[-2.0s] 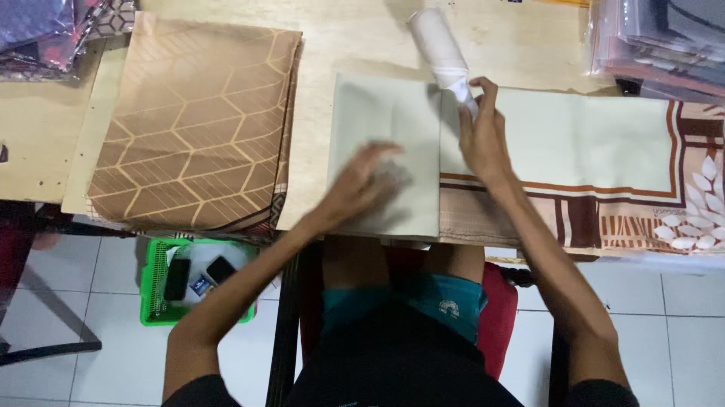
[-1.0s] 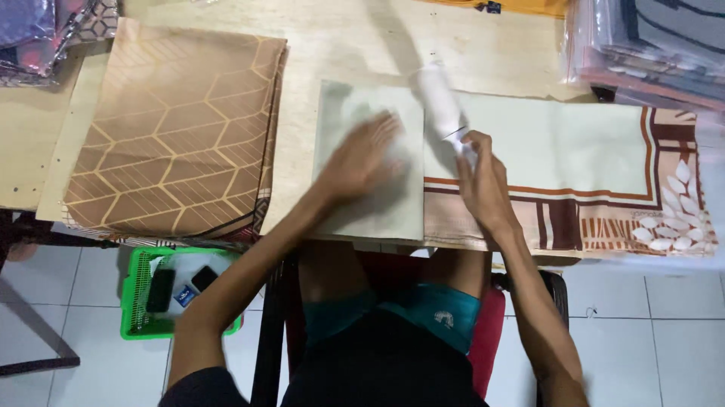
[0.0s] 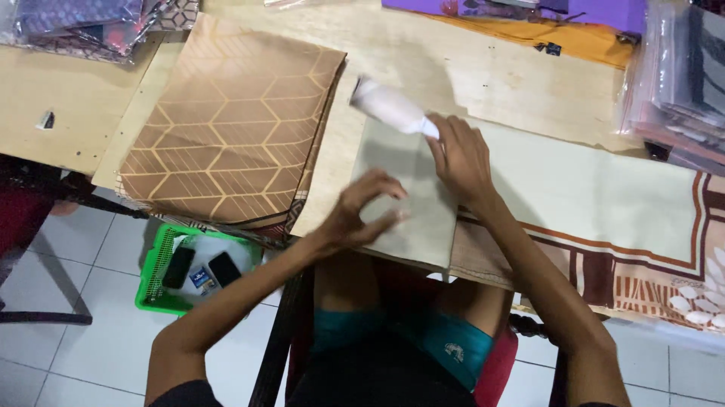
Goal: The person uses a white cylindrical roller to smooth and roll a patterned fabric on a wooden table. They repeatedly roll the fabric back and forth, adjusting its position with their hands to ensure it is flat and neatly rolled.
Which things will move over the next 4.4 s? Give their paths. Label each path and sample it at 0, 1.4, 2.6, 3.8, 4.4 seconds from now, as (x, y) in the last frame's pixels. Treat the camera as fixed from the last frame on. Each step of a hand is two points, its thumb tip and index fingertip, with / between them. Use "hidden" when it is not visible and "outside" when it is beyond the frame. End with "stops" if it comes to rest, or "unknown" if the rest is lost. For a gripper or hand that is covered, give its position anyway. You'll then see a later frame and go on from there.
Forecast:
white lint roller: (394, 110) (414, 231) (460, 245) (460, 252) (571, 275)
pale green fabric with brown floral border: (542, 213) (573, 217) (571, 220) (575, 212) (575, 212)
left hand: (403, 216)/(406, 196) (421, 208)/(417, 175) (435, 231)/(437, 187) (440, 235)/(439, 187) (440, 237)/(437, 190)
right hand: (426, 136)/(429, 119) (395, 278)/(381, 285) (446, 301)/(431, 303) (455, 305)/(442, 304) (534, 326)/(517, 318)

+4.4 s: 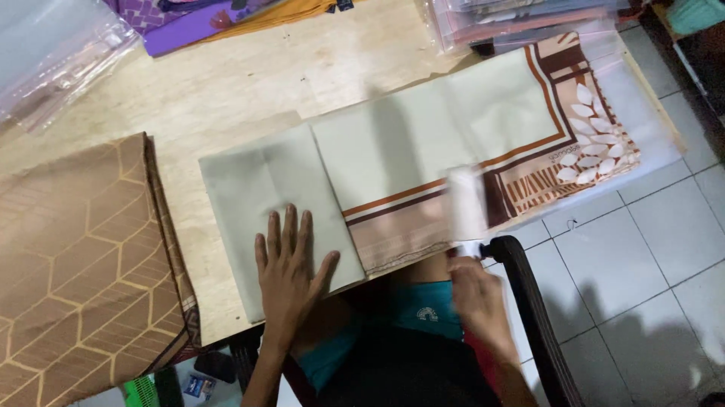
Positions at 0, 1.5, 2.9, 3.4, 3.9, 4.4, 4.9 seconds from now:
white lint roller: (467, 209) (704, 56) (596, 9) (591, 8) (477, 72) (342, 143) (366, 126)
left hand: (337, 253)/(307, 212) (327, 215)/(297, 175) (324, 203)/(297, 168) (431, 250)/(443, 202) (464, 281)/(491, 247) (321, 140)/(307, 111) (316, 142)/(305, 111)
right hand: (461, 274)/(446, 275) (610, 94)/(627, 105) (586, 60)/(582, 61) (584, 53)/(581, 58) (490, 131)/(483, 122) (364, 191)/(358, 185) (381, 167)/(375, 163)

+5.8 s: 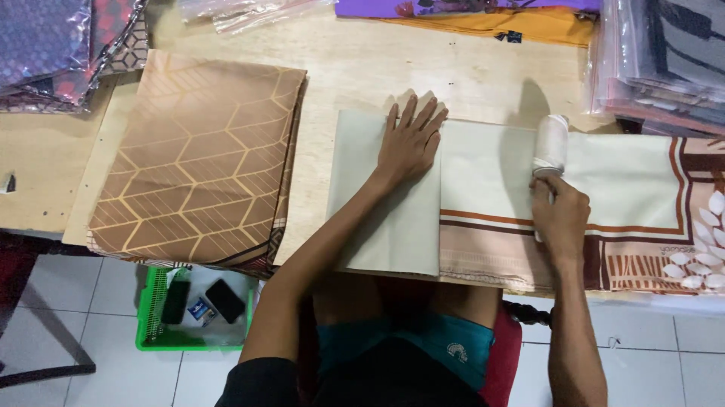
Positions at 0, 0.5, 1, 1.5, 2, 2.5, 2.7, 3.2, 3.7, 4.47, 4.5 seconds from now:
white lint roller: (551, 149) (545, 147) (482, 152) (440, 245) (606, 279) (416, 190) (421, 155) (401, 60) (312, 93) stops
pale green fabric with brown floral border: (527, 206) (530, 205) (530, 205) (532, 202) (529, 204) (530, 200) (529, 202) (522, 200) (510, 197) (526, 198) (527, 198)
left hand: (437, 135)/(446, 111) (437, 133)/(448, 108) (439, 136)/(448, 107) (447, 243)/(450, 197) (445, 273)/(444, 211) (426, 305)/(452, 245) (422, 309)/(454, 251) (365, 229)/(331, 199) (341, 229)/(326, 226) (346, 215)/(349, 188) (348, 214)/(352, 192)
right hand: (542, 186)/(532, 182) (531, 185)/(526, 175) (478, 194)/(472, 185) (430, 298)/(420, 298) (579, 322)/(564, 313) (450, 212)/(445, 203) (454, 164)/(455, 159) (411, 109)/(425, 91) (352, 120)/(362, 110) (350, 127)/(360, 116) (349, 127)/(359, 116)

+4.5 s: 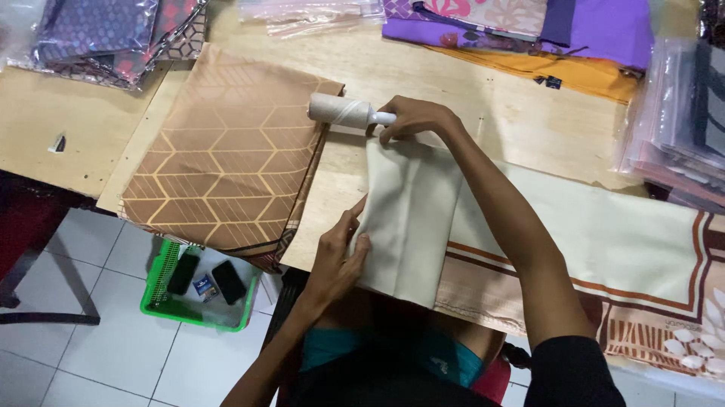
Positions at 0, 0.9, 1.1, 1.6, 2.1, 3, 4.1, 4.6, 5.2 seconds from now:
white lint roller: (346, 112) (341, 133) (359, 99) (457, 66) (555, 84) (550, 134) (514, 174) (489, 209) (585, 148)
pale green fabric with brown floral border: (538, 251) (542, 252) (550, 259) (606, 274) (618, 276) (611, 268) (622, 277) (618, 273) (609, 270)
left hand: (361, 234)/(369, 213) (367, 234)/(376, 221) (385, 253)/(368, 241) (445, 268)/(450, 271) (504, 292)/(535, 286) (530, 317)/(545, 317) (518, 352)/(554, 327) (493, 321)/(528, 307) (506, 324)/(520, 304)
right hand: (378, 148)/(389, 139) (380, 154)/(380, 151) (393, 130)/(392, 131) (469, 117)/(474, 120) (555, 138)/(553, 133) (545, 184)/(559, 180) (536, 207)/(540, 199) (525, 223)/(520, 215) (576, 192)/(594, 183)

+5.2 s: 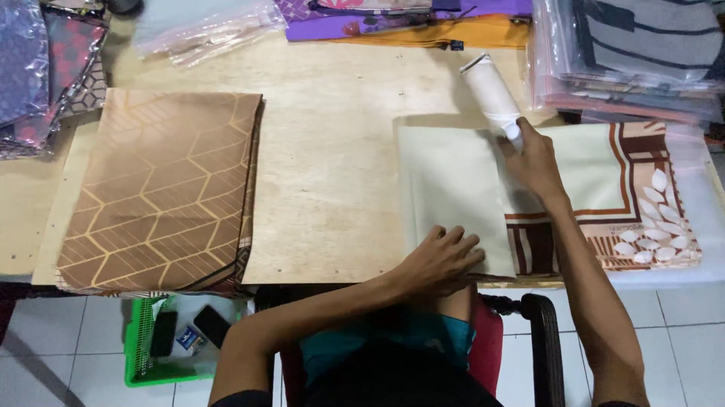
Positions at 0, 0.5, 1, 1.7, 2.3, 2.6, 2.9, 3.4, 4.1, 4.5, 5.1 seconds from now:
white lint roller: (494, 97) (493, 121) (494, 129) (499, 132) (417, 135) (450, 112) (440, 146) (495, 141) (457, 166) (465, 129) (438, 118)
pale green fabric with brown floral border: (544, 200) (540, 202) (541, 204) (539, 208) (536, 206) (535, 214) (542, 207) (545, 204) (542, 202) stops
left hand: (473, 279)/(478, 255) (506, 264)/(523, 253) (473, 249)/(487, 243) (476, 284)/(485, 259) (463, 277)/(482, 247) (445, 219)/(449, 200) (425, 167)/(429, 135) (434, 169)/(426, 138) (467, 291)/(493, 255) (466, 292)/(492, 260) (465, 273)/(487, 240)
right hand: (498, 139)/(511, 127) (493, 159)/(496, 159) (489, 155)/(492, 162) (499, 152)/(501, 160) (446, 146)/(447, 138) (467, 160)/(466, 146) (446, 191)/(435, 184) (499, 185)/(488, 178) (494, 180)/(489, 165) (498, 149)/(494, 136) (468, 136)/(468, 122)

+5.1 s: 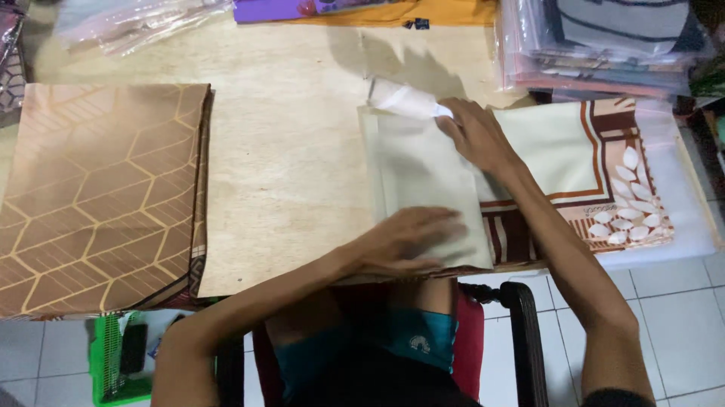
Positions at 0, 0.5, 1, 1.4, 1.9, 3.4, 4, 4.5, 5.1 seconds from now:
white lint roller: (406, 101) (405, 224) (481, 201) (472, 282) (481, 204) (342, 307) (326, 294) (301, 304) (302, 251)
pale green fabric with brown floral border: (515, 183) (520, 189) (520, 193) (514, 189) (522, 184) (522, 187) (495, 181) (489, 182) (442, 197)
left hand: (441, 266)/(462, 230) (426, 159)/(431, 143) (477, 173)/(481, 159) (469, 178)/(491, 160) (460, 311)/(494, 260) (379, 123)/(378, 105) (363, 128)/(350, 102) (355, 134)/(353, 104) (335, 167)/(337, 132)
right hand: (438, 118)/(437, 104) (452, 232)/(440, 217) (523, 221)/(517, 196) (517, 289)/(504, 270) (519, 218)/(513, 195) (398, 283)/(398, 268) (372, 281)/(386, 263) (362, 275)/(365, 269) (331, 318)/(344, 278)

